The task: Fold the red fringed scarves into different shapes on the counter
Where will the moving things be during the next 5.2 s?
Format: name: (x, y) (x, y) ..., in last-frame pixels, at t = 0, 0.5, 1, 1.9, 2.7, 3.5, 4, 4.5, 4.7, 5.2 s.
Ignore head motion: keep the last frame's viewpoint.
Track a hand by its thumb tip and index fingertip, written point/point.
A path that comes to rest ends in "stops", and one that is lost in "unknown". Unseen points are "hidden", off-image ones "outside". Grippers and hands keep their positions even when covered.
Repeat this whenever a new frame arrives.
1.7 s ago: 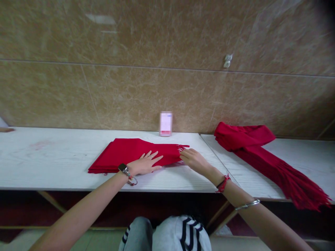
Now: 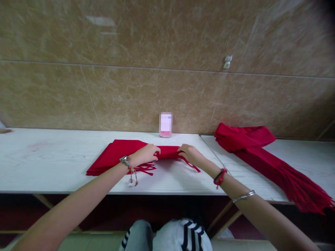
red fringed scarf: (137, 151) (147, 154) (143, 155) (143, 155) (140, 153) stops
left hand: (157, 158)/(158, 157) (151, 152)/(152, 152) (150, 169)/(162, 168) (165, 170)/(170, 165) (164, 158)/(161, 149) (162, 155)/(160, 148) stops
right hand: (179, 152)/(177, 154) (180, 145)/(179, 147) (183, 168)/(182, 171) (171, 148)/(167, 142) (165, 161)/(164, 153) (172, 152)/(169, 147) (182, 148)/(177, 149) (195, 147)/(189, 148) (190, 160)/(185, 161) (193, 167)/(190, 170)

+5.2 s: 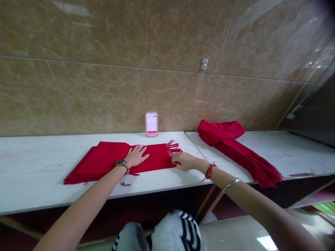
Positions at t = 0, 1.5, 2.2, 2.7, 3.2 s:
red fringed scarf: (124, 156) (130, 161) (129, 161) (123, 163) (126, 164)
left hand: (149, 155)/(147, 148) (101, 144)/(103, 140) (58, 165)/(66, 158) (78, 160)/(80, 153) (121, 156)/(123, 150)
right hand: (179, 164)/(176, 167) (152, 156)/(150, 148) (157, 159)/(155, 152) unknown

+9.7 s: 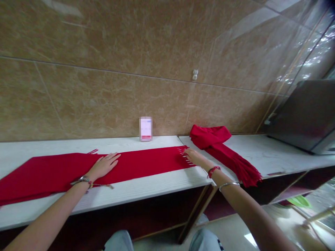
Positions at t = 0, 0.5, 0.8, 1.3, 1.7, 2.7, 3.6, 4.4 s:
left hand: (117, 161)/(120, 154) (117, 161)/(120, 155) (117, 161)/(120, 155) (117, 161)/(120, 155) (117, 161)/(120, 155) (117, 162)/(120, 156) (116, 158)/(119, 153) (99, 159)/(98, 158)
right hand: (187, 155)/(183, 155) (194, 153)/(192, 154) (184, 155)/(182, 155) (185, 151)/(185, 153) (186, 152)/(185, 154) unknown

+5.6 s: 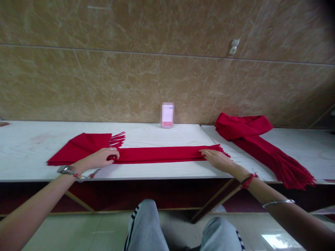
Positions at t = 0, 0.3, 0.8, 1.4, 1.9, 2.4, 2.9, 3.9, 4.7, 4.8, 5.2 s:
red fringed scarf: (141, 155) (142, 155) (142, 155) (142, 155) (138, 155) (138, 154) (142, 153) (142, 154) (141, 154) (140, 153) (149, 152)
left hand: (115, 159)/(117, 160) (121, 158)/(126, 158) (148, 157)/(158, 154) (150, 161)/(157, 162) (167, 158)/(170, 149) (177, 157)/(182, 154) (187, 161)/(193, 158) (189, 157)/(191, 148) (184, 160)/(181, 147) (182, 159)/(181, 148) (157, 155)/(160, 147)
right hand: (205, 156)/(200, 156) (203, 156)/(195, 153) (194, 157)/(184, 154) (195, 160)/(184, 160) (178, 157)/(178, 147) (210, 158)/(203, 156) (214, 160)/(208, 159) (200, 157)/(200, 147) (192, 155)/(192, 146) (193, 155)/(193, 146) (198, 150)/(195, 142)

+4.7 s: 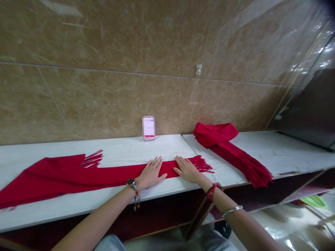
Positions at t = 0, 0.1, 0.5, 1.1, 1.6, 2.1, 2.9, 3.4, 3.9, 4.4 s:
red fringed scarf: (119, 175) (119, 175) (130, 171) (130, 173) (133, 172) (134, 171) (134, 170) (135, 171) (132, 173) (129, 170)
left hand: (166, 175)/(164, 161) (164, 174)/(164, 162) (138, 174)/(142, 164) (130, 178)/(133, 167) (130, 176)/(133, 168) (139, 167)/(141, 169) (125, 174)/(136, 163) (114, 177)/(135, 172) (117, 182)/(131, 178) (163, 181)/(169, 172)
right hand: (174, 169)/(175, 159) (176, 168)/(176, 158) (180, 162)/(178, 154) (140, 176)/(137, 166) (167, 166)/(163, 159) (165, 170)/(161, 167) (178, 166)/(166, 163) (186, 166)/(169, 166) (188, 168)/(172, 168) (186, 173)/(177, 168)

